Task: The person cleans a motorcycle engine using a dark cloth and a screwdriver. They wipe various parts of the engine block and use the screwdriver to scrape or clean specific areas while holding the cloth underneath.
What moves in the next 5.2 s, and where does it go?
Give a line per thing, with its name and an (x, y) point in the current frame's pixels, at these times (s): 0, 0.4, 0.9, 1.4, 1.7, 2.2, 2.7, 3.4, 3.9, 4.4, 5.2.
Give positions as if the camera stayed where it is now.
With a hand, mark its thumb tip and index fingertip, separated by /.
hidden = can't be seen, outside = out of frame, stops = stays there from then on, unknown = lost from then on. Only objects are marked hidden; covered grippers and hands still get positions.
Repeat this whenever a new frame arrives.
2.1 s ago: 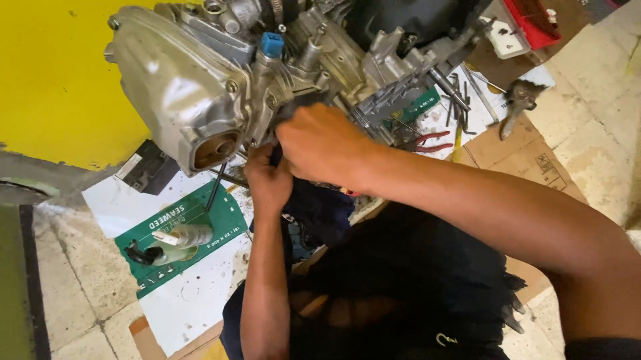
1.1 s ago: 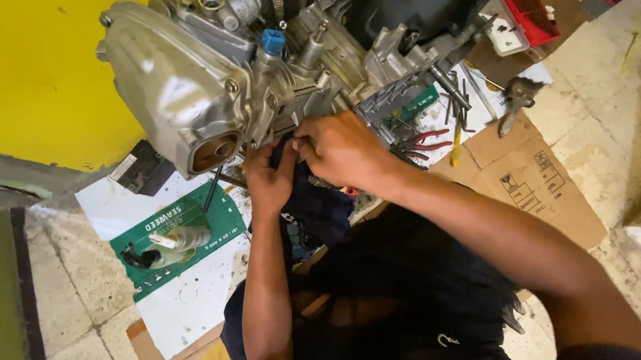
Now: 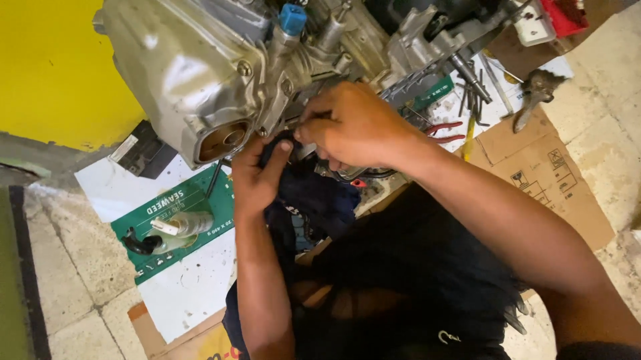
dark navy cloth: (312, 192) (305, 191) (312, 198) (318, 198) (332, 205) (325, 208) (321, 208) (327, 217) (333, 219) (329, 207) (347, 224)
screwdriver with red shaft: hidden (447, 166) (409, 209) (425, 217) (386, 210) (347, 196) (342, 192) (391, 218) (393, 210) (409, 207) (360, 200)
left hand: (287, 136)/(289, 145) (291, 139)/(270, 164) (299, 167)/(296, 165) (287, 165)/(294, 169) (323, 197)/(320, 187) (317, 170)/(312, 164) (315, 175)/(308, 175) (288, 195)/(290, 198) (305, 214)/(296, 189) (313, 196)/(308, 200) (345, 197)/(350, 192)
right hand: (310, 130)/(305, 143) (427, 173)/(414, 161) (397, 220)/(388, 206) (416, 225)/(406, 210) (377, 215)/(374, 197) (340, 197)/(337, 186) (337, 191)/(333, 184) (371, 230)/(372, 205) (378, 224)/(386, 211) (390, 212)/(386, 202) (354, 205)/(353, 183)

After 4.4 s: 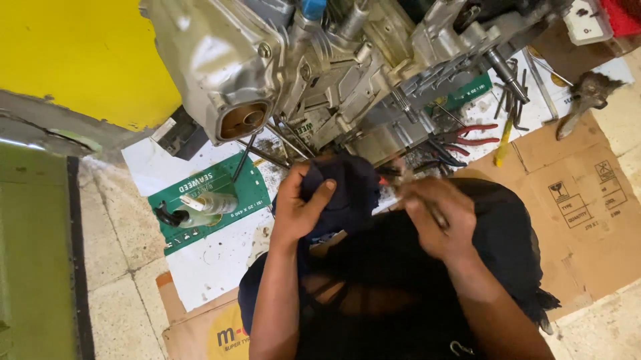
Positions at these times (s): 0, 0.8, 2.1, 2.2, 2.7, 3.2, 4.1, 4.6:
dark navy cloth: (344, 193) (359, 209) (339, 207) (338, 208) (336, 211) (335, 214) (340, 225) (357, 209)
screwdriver with red shaft: (423, 198) (375, 188) (360, 184) (359, 180) hidden hidden (379, 222) (380, 195)
left hand: (328, 181)/(324, 184) (358, 183)/(364, 178) (339, 163)/(343, 164) (338, 162)/(341, 163) (340, 166)/(342, 166) (342, 165)/(345, 167) (343, 197)/(342, 184) (342, 173)/(344, 159)
right hand: (403, 201)/(399, 192) (368, 192)/(368, 171) (360, 193)/(358, 173) (358, 191)/(357, 171) (349, 200)/(349, 180) (348, 201)/(348, 180) (394, 229)/(376, 213) (373, 203)/(376, 183)

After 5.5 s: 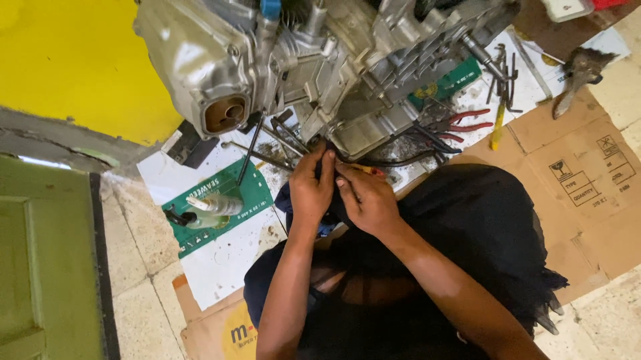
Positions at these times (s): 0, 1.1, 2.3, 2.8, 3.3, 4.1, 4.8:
dark navy cloth: (334, 190) (326, 164) (326, 166) (344, 147) stops
screwdriver with red shaft: hidden hidden (323, 114) (358, 107) (336, 67) (302, 5) (318, 7)
left hand: (329, 153)/(325, 141) (317, 125)/(302, 108) (311, 115)/(305, 107) (334, 105)/(324, 80) (342, 82)/(319, 53) stops
right hand: (336, 178)/(331, 163) (328, 133)/(326, 118) (320, 126)/(322, 108) (347, 110)/(342, 94) (344, 32)/(370, 37) (310, 43)/(333, 37) (313, 35)/(327, 38)

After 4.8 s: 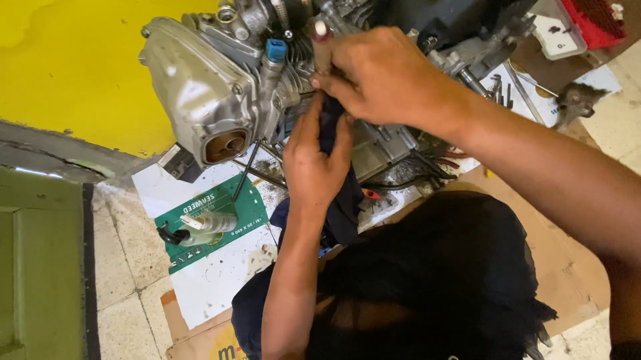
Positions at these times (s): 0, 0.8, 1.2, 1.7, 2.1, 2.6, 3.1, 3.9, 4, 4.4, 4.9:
dark navy cloth: (344, 190) (358, 173) (361, 158) (337, 133) (337, 123) (329, 136) (300, 130) (289, 114) (284, 119) (300, 132) (343, 193)
screwdriver with red shaft: (322, 55) (389, 115) (380, 95) (359, 112) (375, 102) (392, 114) (336, 112) (290, 72) (299, 101) (312, 73) (308, 95)
left hand: (342, 122)/(321, 93) (341, 121)/(323, 96) (330, 109)/(313, 91) (348, 117)/(306, 94) (348, 117)/(317, 98) (354, 148)/(322, 127) (312, 127)/(277, 95) (303, 102)/(267, 69) (313, 107)/(269, 75) (316, 109)/(270, 71) (319, 109)/(276, 80)
right hand: (317, 80)/(330, 83) (352, 110)/(349, 101) (364, 108)/(368, 88) (334, 89)/(340, 98) (349, 87)/(350, 83) (350, 118)/(362, 96) (289, 101)/(288, 78) (293, 108)/(282, 80) (281, 98)/(276, 87) (283, 73)/(273, 69) (270, 77)/(263, 69)

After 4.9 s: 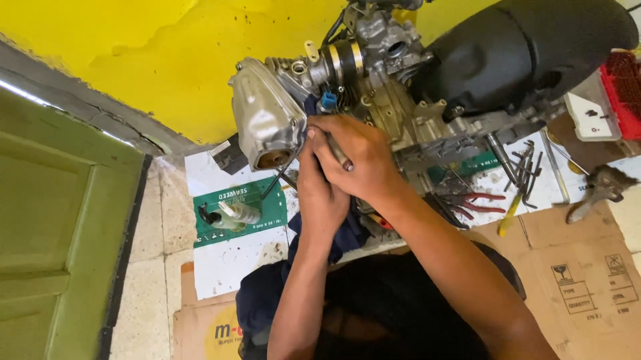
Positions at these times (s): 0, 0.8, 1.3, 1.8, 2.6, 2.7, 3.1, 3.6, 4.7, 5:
dark navy cloth: (347, 225) (315, 146) (311, 136) (316, 182) (298, 170) (300, 170) (307, 177) (288, 174) (282, 168) (281, 167)
screwdriver with red shaft: (335, 148) (343, 61) (333, 38) (282, 61) (333, 3) (332, 21) (250, 43) outside (340, 76) (343, 76)
left hand: (343, 157)/(315, 128) (325, 127)/(303, 93) (332, 129)/(296, 85) (317, 124)/(283, 90) (274, 105)/(261, 88) (278, 105)/(264, 87) (287, 109)/(273, 89) (241, 123)/(233, 116) (268, 86)/(255, 103) (269, 85)/(254, 102)
right hand: (310, 131)/(307, 125) (325, 78)/(319, 65) (307, 62)/(308, 55) (292, 70)/(305, 63) (303, 39)/(309, 42) (303, 51)/(305, 51) (295, 55)/(299, 60) outside/(332, 4) (321, 80)/(328, 75) (322, 79)/(326, 74)

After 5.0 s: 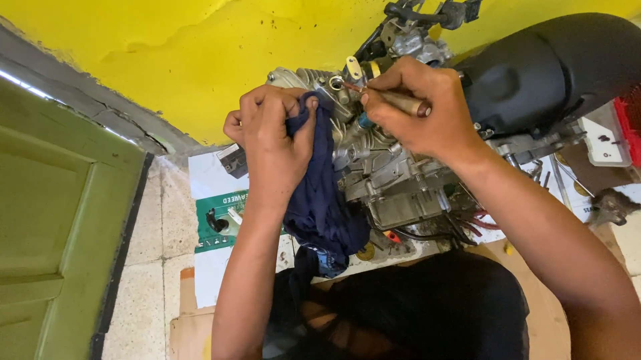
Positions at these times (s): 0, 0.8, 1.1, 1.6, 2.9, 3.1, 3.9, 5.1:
dark navy cloth: (319, 190) (321, 187) (322, 188) (337, 226) (362, 190) (360, 179) (353, 154) (361, 153)
screwdriver with red shaft: (391, 99) (382, 70) (419, 105) (430, 175) (399, 137) (381, 101) (364, 89) hidden
left hand: (311, 103)/(296, 121) (307, 101)/(289, 101) (308, 110)/(310, 97) (350, 170)/(355, 168) (356, 133)/(349, 115) (378, 144)/(344, 105) (381, 153)/(355, 100) (394, 164)/(363, 103)
right hand: (368, 100)/(372, 96) (360, 91)/(357, 79) (391, 114)/(386, 98) (417, 197)/(410, 175) (405, 152)/(415, 133) (381, 110)/(391, 98) (365, 90)/(378, 98) (373, 74)/(379, 79)

